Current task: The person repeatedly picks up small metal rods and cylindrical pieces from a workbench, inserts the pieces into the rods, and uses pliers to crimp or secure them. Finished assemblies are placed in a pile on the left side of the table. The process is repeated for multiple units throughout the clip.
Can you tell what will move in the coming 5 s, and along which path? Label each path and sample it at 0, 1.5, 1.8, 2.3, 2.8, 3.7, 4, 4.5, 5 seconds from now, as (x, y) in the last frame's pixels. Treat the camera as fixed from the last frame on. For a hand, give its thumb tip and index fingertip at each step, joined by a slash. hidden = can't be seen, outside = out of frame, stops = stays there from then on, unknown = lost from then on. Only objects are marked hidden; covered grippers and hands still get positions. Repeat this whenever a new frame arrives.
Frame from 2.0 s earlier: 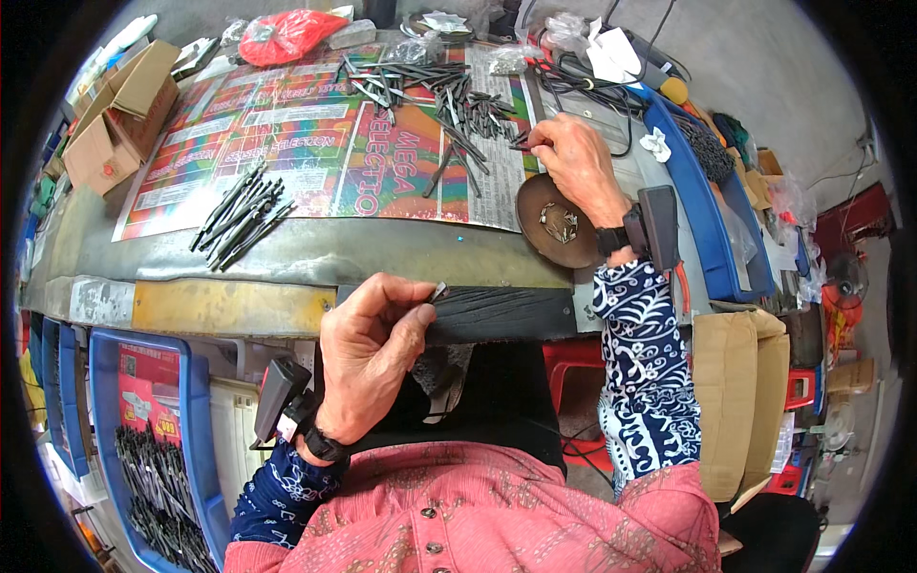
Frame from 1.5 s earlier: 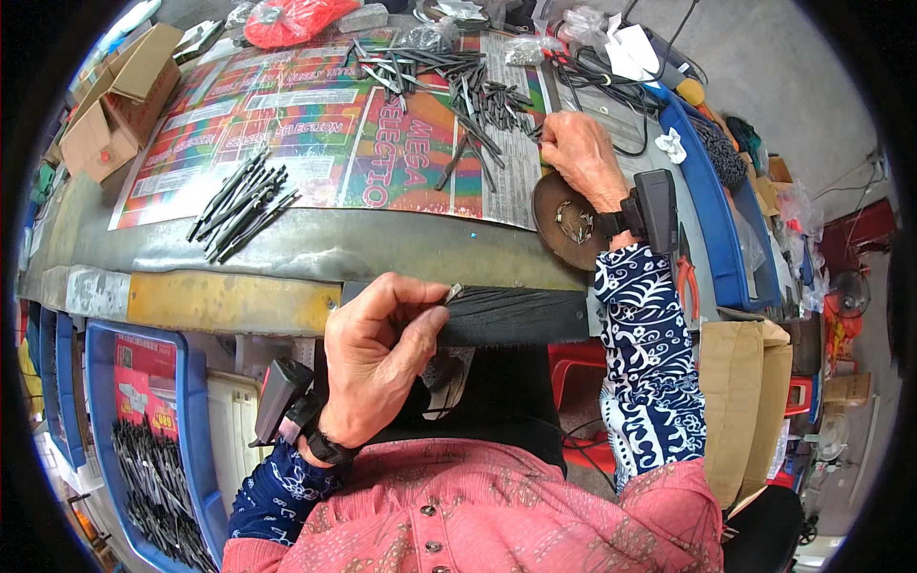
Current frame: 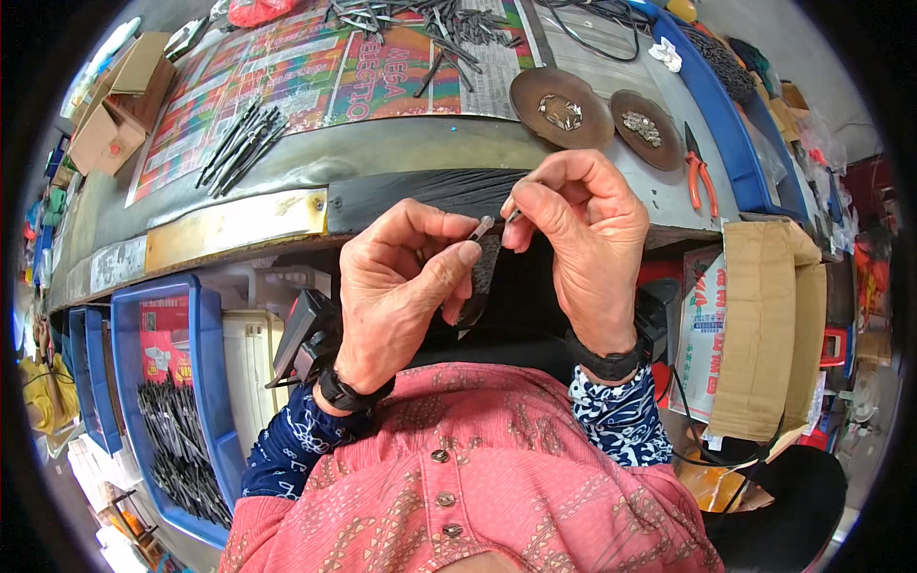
orange-handled pliers: (695, 163) (695, 163) (695, 163) (695, 163) (695, 163) (707, 168) (698, 139) (558, 174) (570, 176)
thin dark metal rod with hinge: (476, 233) (479, 222) (478, 231) (486, 231) (481, 205) (498, 175) stops
short black metal end piece: (512, 216) (499, 204) (494, 216) (495, 223) (501, 187) (517, 158) (521, 165) stops
left hand: (471, 246)/(466, 232) (474, 240)/(471, 226) (472, 248)/(473, 234) (476, 250)/(475, 238) (473, 224)/(472, 207) (490, 194)/(487, 177) (494, 200)/(486, 183) stops
right hand: (516, 186)/(528, 175) (516, 170)/(512, 177) (495, 181)/(515, 204) (501, 177)/(519, 214) (675, 160)/(683, 164) (704, 176)/(725, 171) (690, 187)/(714, 173) (553, 208)/(569, 185) (574, 210)/(583, 195)

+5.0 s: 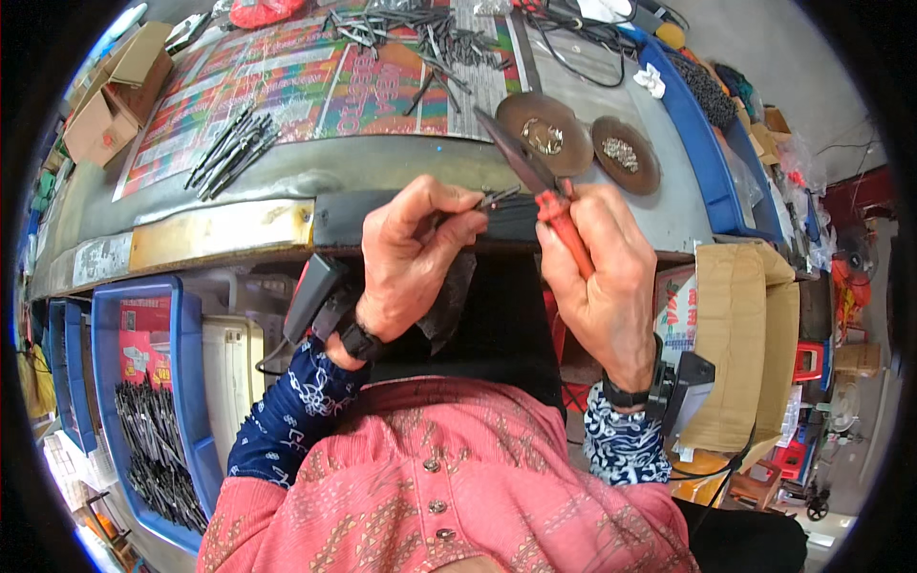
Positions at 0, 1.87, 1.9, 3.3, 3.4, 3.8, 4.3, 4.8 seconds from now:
orange-handled pliers: (549, 202) (667, 198) stops
thin dark metal rod with hinge: (483, 202) (369, 224) (373, 224) (255, 138) (255, 136) (248, 140) hidden hidden
short black metal end piece: (504, 193) (383, 217) (387, 217) hidden hidden hidden hidden hidden
left hand: (475, 220)/(471, 208) (347, 245)/(362, 227) (348, 245)/(364, 228) (255, 152)/(252, 150) (254, 150)/(251, 149) (243, 149)/(241, 149) (325, 137)/(317, 130) (419, 90)/(402, 87)
right hand: (550, 232)/(559, 218) (650, 207)/(661, 219) (652, 208)/(662, 220) (655, 199)/(671, 203) (656, 198)/(672, 198) (538, 180)/(563, 149) (536, 179)/(556, 150) (542, 180)/(555, 168)

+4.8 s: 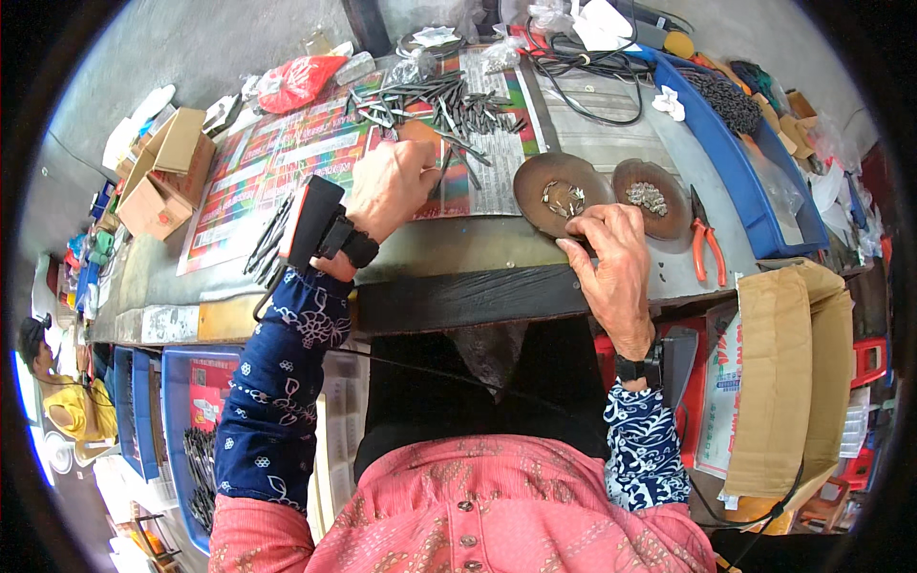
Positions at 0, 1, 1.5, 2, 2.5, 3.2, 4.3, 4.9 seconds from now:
thin dark metal rod: (443, 169) (458, 254) (490, 317) (492, 316) (492, 313) (513, 312) (508, 288) (504, 308)
tiny silver metal insert: hidden (556, 246) (500, 306) (503, 306) (501, 302) (521, 301) hidden hidden
left hand: (442, 168)/(426, 167) (445, 273)/(447, 255) (491, 341)/(482, 331) (491, 343)/(478, 327) (487, 344)/(479, 325) (501, 319)/(509, 299) (492, 305)/(501, 285) (493, 324)/(501, 302)
right hand: (568, 243)/(578, 229) (562, 255)/(569, 249) (508, 310)/(509, 294) (508, 313)/(517, 303) (506, 307)/(508, 299) (520, 309)/(519, 298) (634, 221)/(647, 208) (535, 314)/(534, 300)

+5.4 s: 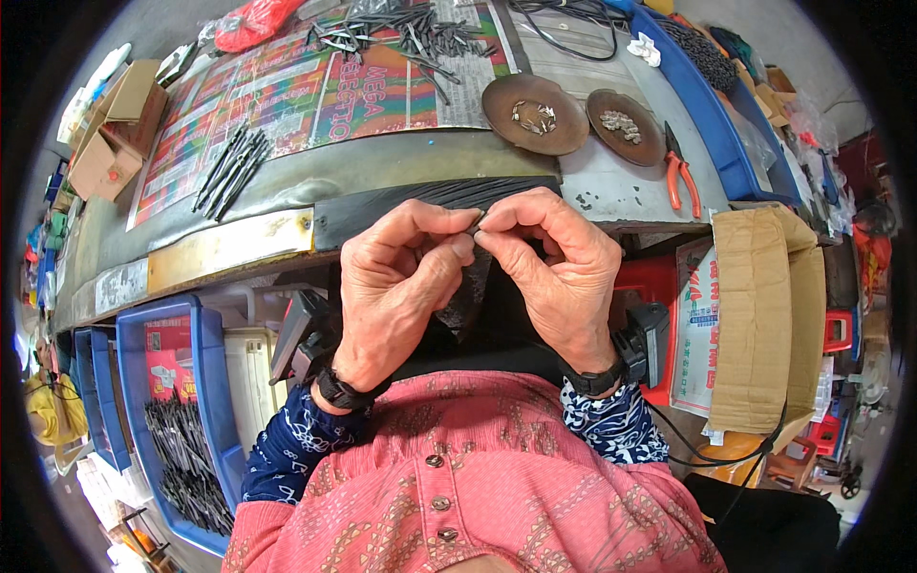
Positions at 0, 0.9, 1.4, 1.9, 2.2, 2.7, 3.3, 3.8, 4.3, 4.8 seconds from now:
thin dark metal rod: (475, 220) (467, 233) (459, 227) (453, 220) (457, 218) (458, 215) (457, 214) (459, 220) (462, 234) (459, 238)
small silver hinge piece: (479, 229) (476, 236) (466, 231) (460, 222) (464, 222) (465, 221) (464, 221) (463, 221) (470, 235) (468, 234)
right hand: (487, 236)/(492, 220) (483, 237)/(508, 212) (475, 233)/(493, 216) (465, 231)/(478, 214) (464, 226)/(478, 214) (455, 223)/(476, 218) (457, 224)/(477, 224) (457, 229)/(474, 221) (469, 240)/(492, 213) (478, 240)/(491, 213)

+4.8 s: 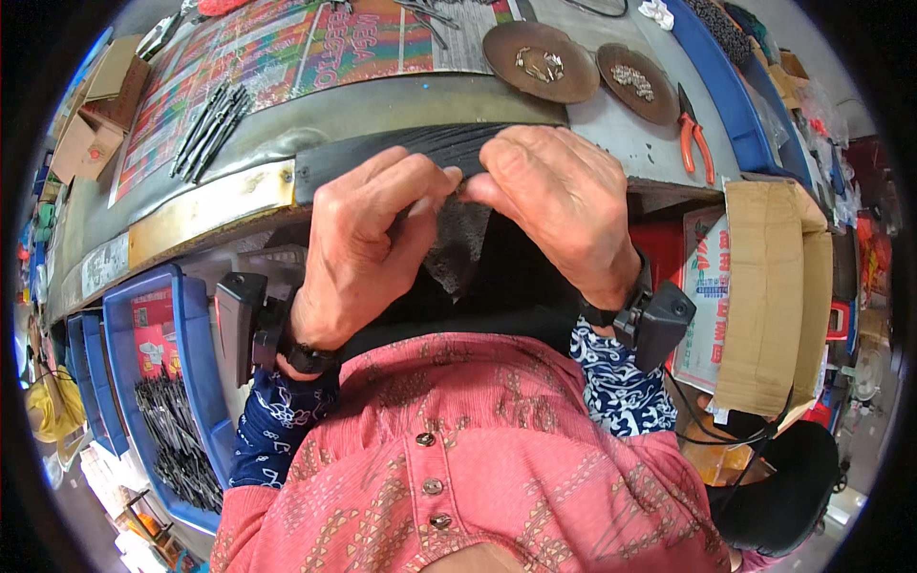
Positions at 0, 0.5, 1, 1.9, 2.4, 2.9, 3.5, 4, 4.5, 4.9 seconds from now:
thin dark metal rod: (456, 186) (455, 176) (448, 171) (450, 184) (458, 181) (453, 179) (450, 170) (416, 156) (421, 159) (432, 168)
small silver hinge piece: (466, 181) (464, 180) (456, 175) (464, 180) (469, 183) (459, 182) (439, 168) (425, 158) (429, 159) (441, 168)
left hand: (416, 200)/(441, 187) (439, 201)/(447, 177) (436, 193)/(443, 170) (444, 199)/(447, 178) (448, 205)/(451, 182) (442, 203)/(447, 172) (439, 197)/(444, 175) (409, 168)/(416, 150) (416, 174)/(418, 159) (423, 185)/(424, 170)
right hand: (477, 189)/(493, 157) (463, 191)/(479, 167) (454, 181)/(473, 161) (457, 172)/(472, 174) (499, 134)/(512, 103) (430, 201)/(455, 139) (450, 173)/(479, 137) (535, 90)/(547, 86) (446, 27)/(461, 23) (452, 24)/(463, 18)

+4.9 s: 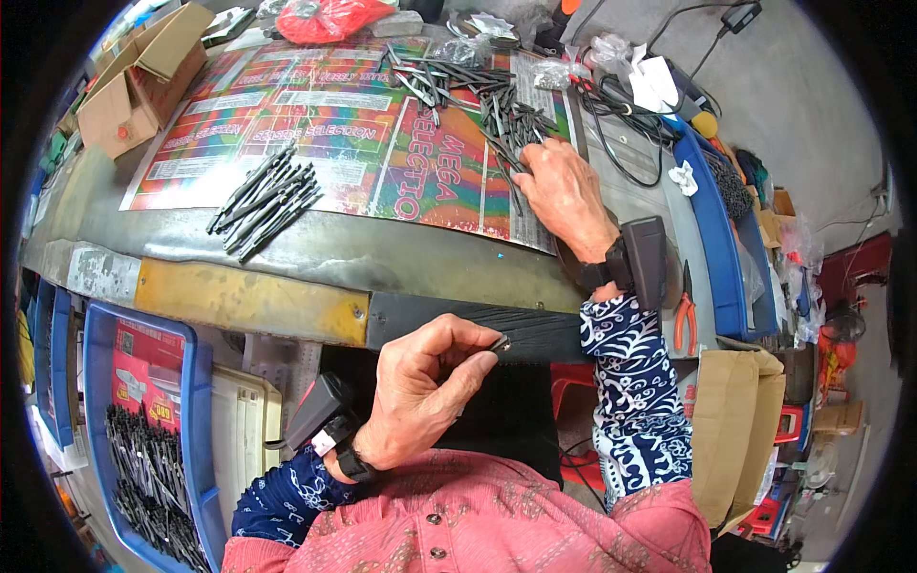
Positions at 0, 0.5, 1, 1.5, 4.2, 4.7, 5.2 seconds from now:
thin dark metal rod: (507, 155) (470, 179) (479, 184) stops
left hand: (488, 357)/(491, 344) (489, 361)/(491, 347) (488, 361)/(493, 345) (491, 353)/(493, 339) (500, 372)/(496, 360) (494, 373)/(491, 368) (502, 362)/(499, 355)
right hand: (523, 171)/(533, 168) (505, 195)/(511, 194) (512, 140)/(526, 142) (521, 168)/(528, 164) (558, 332)/(547, 326) (540, 337)/(534, 332) (553, 335)/(548, 322)

